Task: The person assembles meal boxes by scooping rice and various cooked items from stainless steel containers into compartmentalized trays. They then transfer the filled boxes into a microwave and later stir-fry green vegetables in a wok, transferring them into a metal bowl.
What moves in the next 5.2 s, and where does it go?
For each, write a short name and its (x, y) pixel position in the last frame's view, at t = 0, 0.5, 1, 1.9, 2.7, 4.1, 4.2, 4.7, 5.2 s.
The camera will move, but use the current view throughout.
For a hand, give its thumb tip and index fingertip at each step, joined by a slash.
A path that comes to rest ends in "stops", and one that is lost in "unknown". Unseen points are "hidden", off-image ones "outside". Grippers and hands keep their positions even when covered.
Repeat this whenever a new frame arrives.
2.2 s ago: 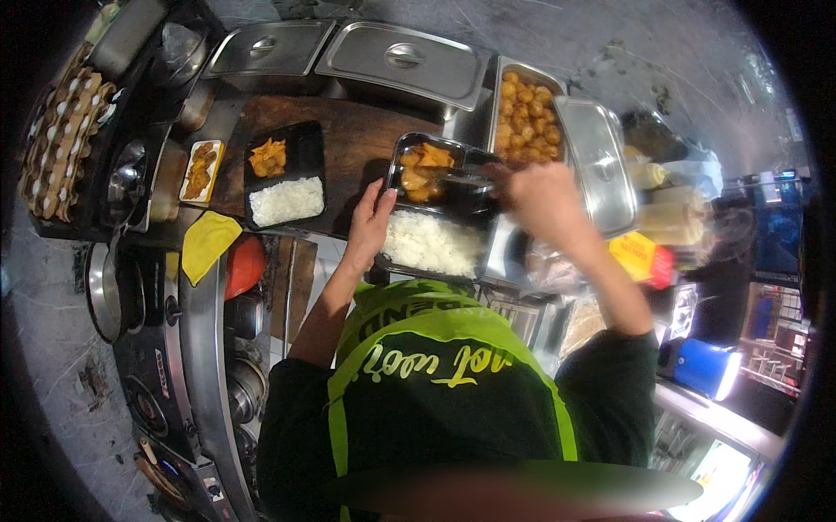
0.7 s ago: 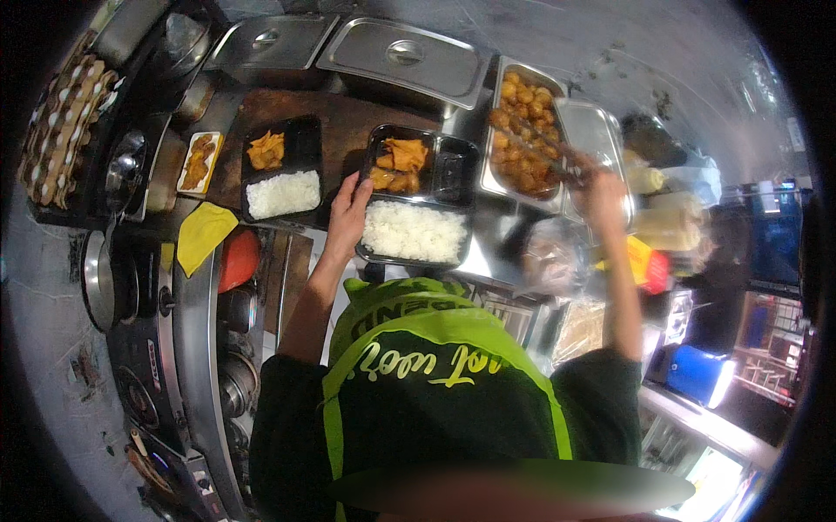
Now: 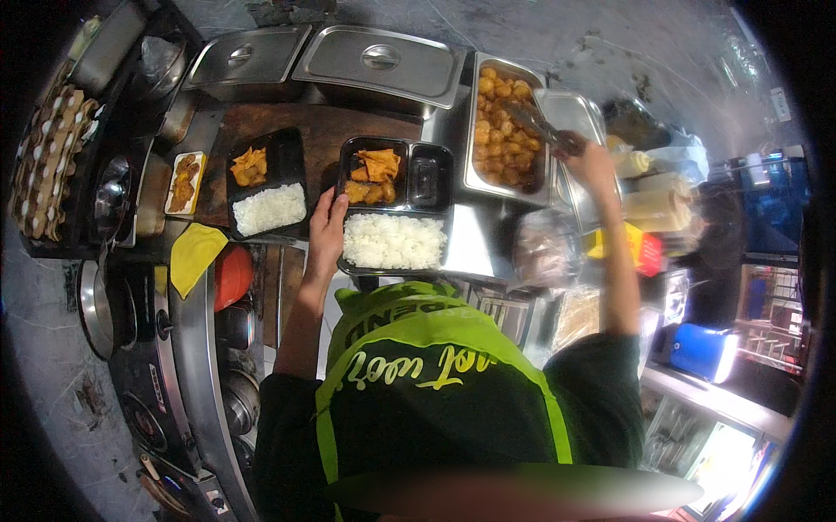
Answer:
black meal tray with rice, orange pieces and potatoes: (395, 209) (395, 207) (400, 206) (403, 216) (362, 183) (368, 180) stops
steel tongs: (541, 128) (527, 164) (512, 165) (467, 129) (579, 135) (529, 96) (523, 98) (526, 109) (497, 120)
shiny steel pan lid: (575, 146) (575, 146) (575, 146) (575, 146) (573, 142) (516, 121) (513, 121) (509, 123) (501, 121)
small browned potato: hidden (482, 153) (462, 148) (376, 182) (376, 182) hidden hidden hidden hidden
left hand: (340, 194)/(343, 186) (341, 194)/(345, 186) (351, 194)/(351, 186) (348, 199)/(354, 197) (308, 170)/(305, 167) (235, 206)/(236, 186) (234, 204)/(235, 184) (230, 177)/(227, 170) (372, 63)/(382, 52)
right hand: (553, 148)/(563, 136) (552, 184)/(550, 163) (542, 190)/(540, 164) (503, 184)/(512, 143) (585, 172)/(595, 157) (524, 117)/(537, 112) (521, 122)/(532, 115) (517, 129)/(529, 124) (520, 138)/(499, 150)

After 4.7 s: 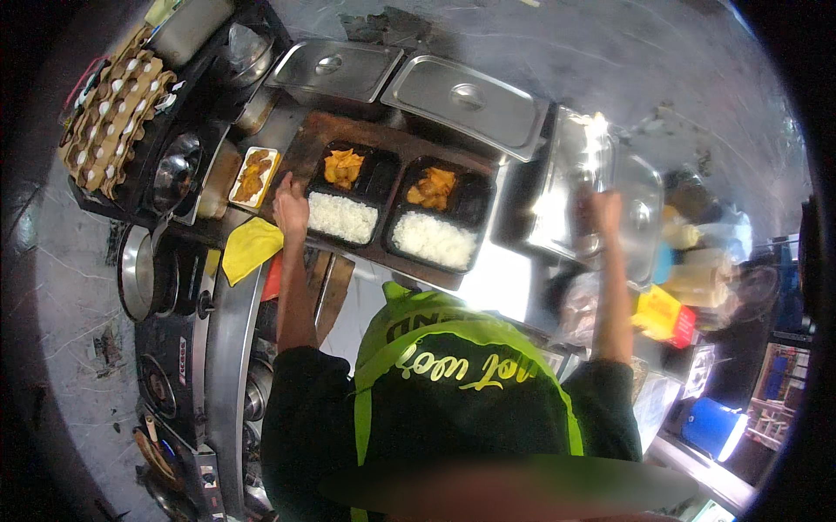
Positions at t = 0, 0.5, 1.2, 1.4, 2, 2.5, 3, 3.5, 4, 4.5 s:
steel tongs: (594, 170) (571, 183) (585, 222) (555, 155) (506, 135) (496, 120) (496, 105) (473, 199) (447, 225) hidden
long black-tipped tongs: hidden hidden hidden hidden hidden hidden hidden hidden (201, 181) (379, 120)
large steel pan lid: (466, 100) (463, 101) (431, 56) (371, 66) (355, 69) (344, 64) stops
left hand: (303, 183)/(300, 175) (458, 100)/(468, 91) (422, 62)/(431, 54) (370, 67)/(377, 60) (352, 67)/(360, 60) (342, 84)/(354, 71) (264, 175)/(267, 174) (178, 204)/(191, 187) (226, 193)/(235, 184) (420, 240)/(444, 239)
right hand: (584, 189)/(595, 184) (590, 205)/(568, 210) (585, 238)/(578, 234) (556, 189)/(570, 174) (521, 145)/(528, 123) (502, 136)/(513, 116) (511, 106)/(514, 90) (487, 208)/(499, 186) (460, 235)/(475, 200) (412, 167)/(392, 165)

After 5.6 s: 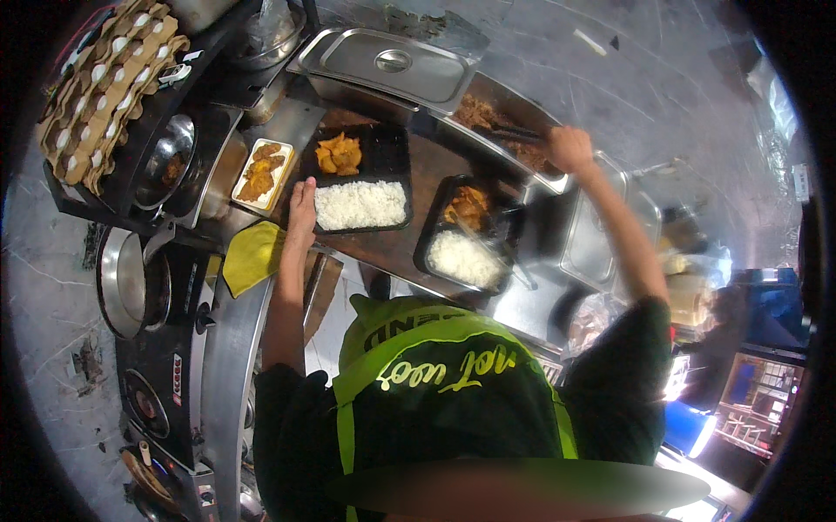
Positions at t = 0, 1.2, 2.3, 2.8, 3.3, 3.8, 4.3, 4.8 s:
black meal tray with rice and orange pieces: (361, 179) (408, 139) (416, 140) (400, 153) (410, 137) (436, 140) (414, 150) (398, 159)
long black-tipped tongs: (525, 136) (596, 130) (580, 131) (542, 148) (576, 131) (634, 104) (513, 166) (495, 187)
portion of shredded brown meat: hidden (547, 98) (529, 105) (502, 129) (535, 107) (555, 51) (395, 169) (372, 201)
left hand: (309, 177)/(316, 181) (350, 128)/(354, 126) (364, 124)/(362, 124) (343, 141)/(341, 141) (353, 123)/(356, 123) (389, 122)/(392, 123) (347, 134)/(364, 137) (333, 145)/(354, 146)
right hand: (539, 148)/(552, 141) (626, 161)/(632, 151) (605, 156)/(613, 146) (560, 169)/(570, 156) (612, 157)/(615, 146) (687, 156)/(682, 137) (575, 197)/(573, 165) (564, 209)/(559, 177)

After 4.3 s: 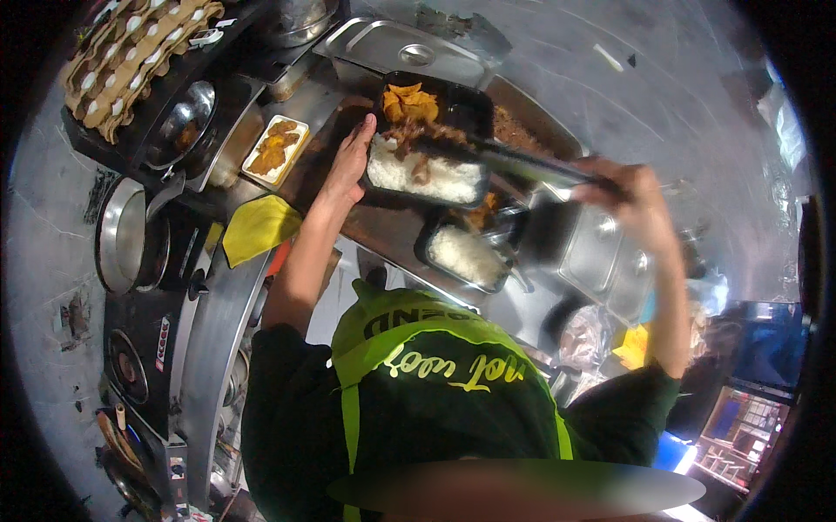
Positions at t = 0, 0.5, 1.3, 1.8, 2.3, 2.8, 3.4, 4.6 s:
black meal tray with rice and orange pieces: (430, 141) (414, 147) (434, 144) (426, 140) (392, 127) (405, 127) (440, 119) (438, 125)
long black-tipped tongs: (525, 162) (507, 179) (508, 197) (525, 211) (554, 149) (575, 139) (596, 150) (572, 176)
portion of shredded brown meat: (418, 141) (400, 169) (424, 170) (437, 157) stops
left hand: (367, 117)/(382, 123) (353, 124)/(372, 130) (374, 119)/(389, 123) (362, 120)/(382, 125) (326, 114)/(344, 119) (343, 112)/(357, 114) (382, 98)/(393, 102) (376, 104)/(397, 113)
right hand: (581, 196)/(582, 167) (570, 207)/(568, 176) (565, 225)/(567, 199) (591, 232)/(592, 208) (581, 171)/(590, 162) (607, 170)/(611, 160) (626, 183)/(632, 174) (619, 219)/(623, 194)

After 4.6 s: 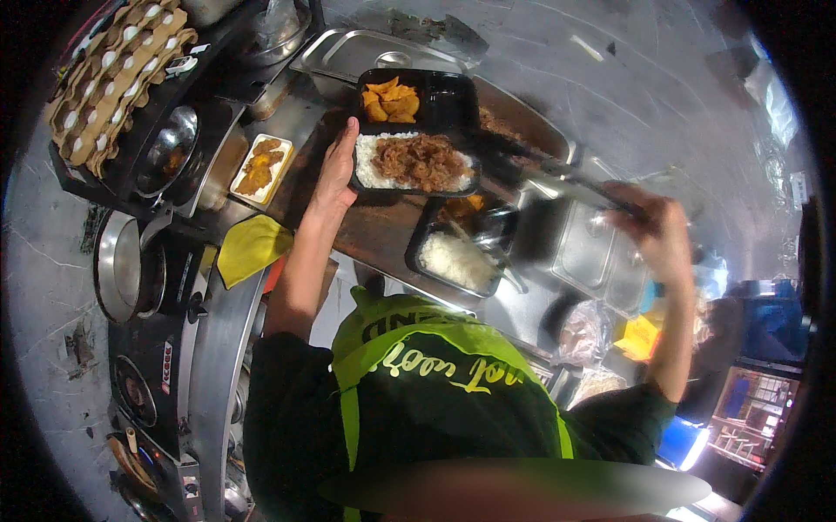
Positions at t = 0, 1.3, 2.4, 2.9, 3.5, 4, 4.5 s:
long black-tipped tongs: (555, 175) (516, 174) (574, 150) (541, 181) (529, 185) (506, 175) (557, 147)
right hand: (607, 216)/(610, 189) (574, 201)/(573, 175) (636, 202)/(639, 174) (599, 210)/(601, 186) (593, 217)/(595, 187) (572, 208)/(567, 175) (627, 201)/(630, 172)

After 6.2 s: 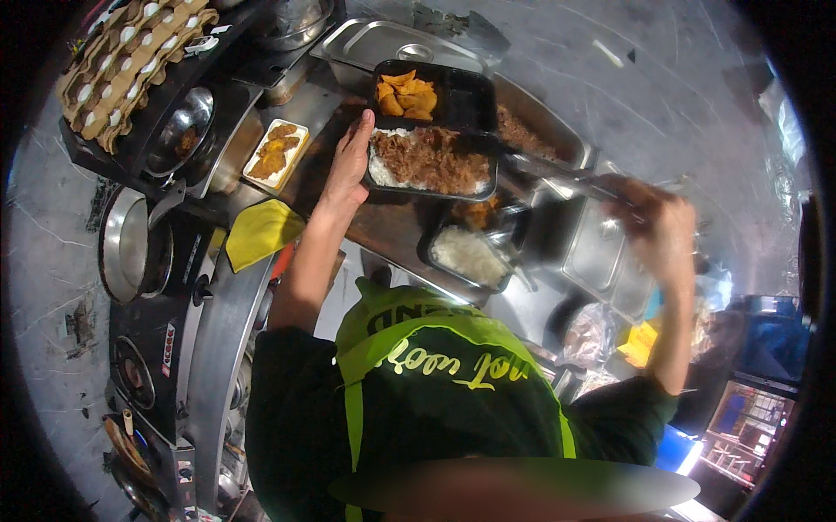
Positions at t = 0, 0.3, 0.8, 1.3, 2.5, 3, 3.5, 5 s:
black meal tray with rice and orange pieces: (432, 130) (444, 132) (439, 139) (418, 139) (416, 144) (391, 146) (365, 147) (425, 123)
long black-tipped tongs: (549, 170) (530, 163) (533, 163) (540, 173) (530, 185) (486, 179) (454, 185) (676, 98)
left hand: (367, 111)/(387, 117) (378, 111)/(395, 116) (376, 119)/(392, 123) (352, 120)/(371, 123) (349, 124)/(369, 126) (325, 129)/(345, 127) (298, 134)/(316, 134) (359, 110)/(376, 114)
right hand: (610, 207)/(613, 181) (596, 205)/(597, 175) (596, 200)/(593, 171) (606, 207)/(606, 183) (599, 219)/(598, 192) (550, 216)/(551, 184) (525, 218)/(525, 187) (707, 173)/(705, 162)

